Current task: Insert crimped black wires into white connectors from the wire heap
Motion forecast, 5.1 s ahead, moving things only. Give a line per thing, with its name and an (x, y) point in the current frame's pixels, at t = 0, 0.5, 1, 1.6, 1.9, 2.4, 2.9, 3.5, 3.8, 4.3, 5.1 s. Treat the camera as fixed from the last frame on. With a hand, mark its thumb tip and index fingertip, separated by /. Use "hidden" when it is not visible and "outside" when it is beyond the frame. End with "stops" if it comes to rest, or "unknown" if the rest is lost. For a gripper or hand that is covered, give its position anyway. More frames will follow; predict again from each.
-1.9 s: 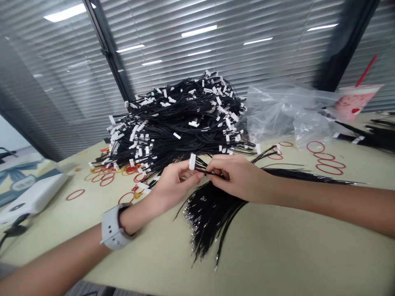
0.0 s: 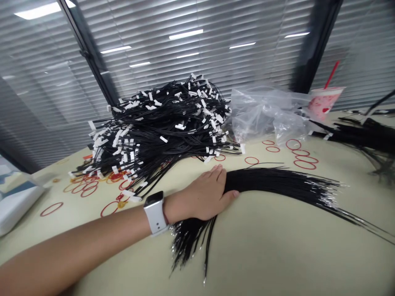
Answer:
black wire harness with white connector: hidden (192, 168) (186, 173) (192, 184) (185, 181) (186, 180) (185, 176) (185, 177) (185, 178) stops
left hand: (243, 197)/(233, 168) (248, 200)/(236, 187) (190, 175)/(189, 173) (179, 191)/(179, 188) (180, 186)/(183, 186) (183, 187)/(182, 182) (180, 182)/(180, 179) (179, 182)/(180, 179) (180, 183)/(181, 181) (182, 186)/(181, 181) (187, 187)/(187, 183)

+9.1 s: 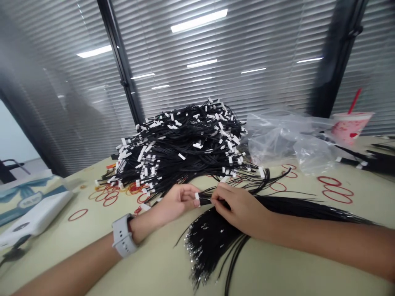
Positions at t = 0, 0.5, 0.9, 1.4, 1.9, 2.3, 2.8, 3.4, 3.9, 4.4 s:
left hand: (204, 204)/(202, 197) (204, 204)/(202, 197) (204, 206)/(203, 198) (204, 207)/(203, 200) (205, 208)/(203, 202) (205, 207)/(204, 201) (205, 206)/(204, 200) (205, 207)/(204, 202) (208, 210)/(206, 205) (209, 208)/(208, 202)

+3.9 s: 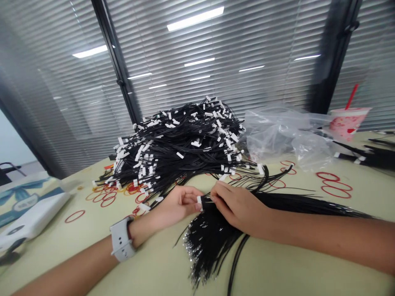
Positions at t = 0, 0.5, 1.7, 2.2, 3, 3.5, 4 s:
left hand: (207, 208)/(205, 202) (208, 205)/(207, 200) (209, 208)/(211, 204) (204, 202)/(206, 195) (204, 203)/(204, 195) (199, 203)/(200, 194) (200, 201)/(200, 194)
right hand: (215, 197)/(215, 201) (214, 200)/(214, 203) (213, 203)/(211, 210) (223, 220)/(221, 228) (215, 200)/(215, 205) (215, 195)/(216, 201) (218, 197)/(219, 202)

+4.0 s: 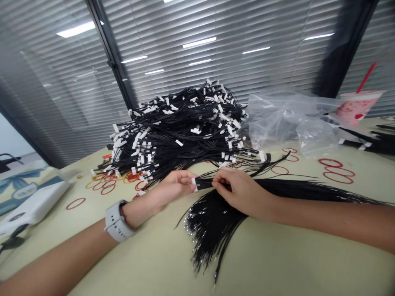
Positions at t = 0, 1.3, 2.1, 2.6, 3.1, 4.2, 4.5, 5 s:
left hand: (198, 188)/(199, 181) (202, 191)/(202, 186) (203, 194)/(203, 187) (205, 191)/(205, 185) (205, 189)/(205, 183) (205, 193)/(205, 186) stops
right hand: (217, 184)/(218, 189) (214, 187)/(217, 192) (212, 189)/(215, 196) (213, 183)/(215, 189) (215, 184)/(203, 183) (217, 189)/(207, 183) stops

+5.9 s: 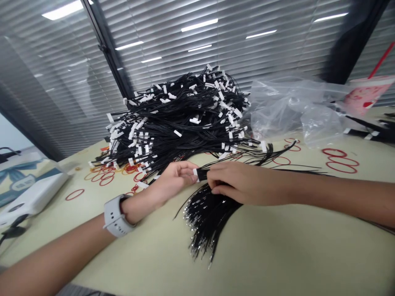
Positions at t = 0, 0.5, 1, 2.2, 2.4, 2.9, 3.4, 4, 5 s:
black wire harness with white connector: (202, 173) (203, 174) (204, 175) (205, 173) (203, 174) (205, 173) (210, 167) (220, 138) hidden
left hand: (203, 178)/(203, 173) (203, 180)/(202, 172) (202, 179)/(202, 173) (200, 177)/(201, 172) (202, 177)/(203, 172) (205, 179)/(204, 173) (202, 170)/(202, 167) (233, 163)/(230, 165) (277, 188)/(260, 167)
right hand: (216, 186)/(218, 192) (214, 174)/(217, 181) (215, 175)/(220, 181) (214, 168)/(205, 171) (220, 178)/(198, 172) (220, 179)/(204, 167) (214, 174)/(206, 160) (213, 150)/(226, 153) unknown

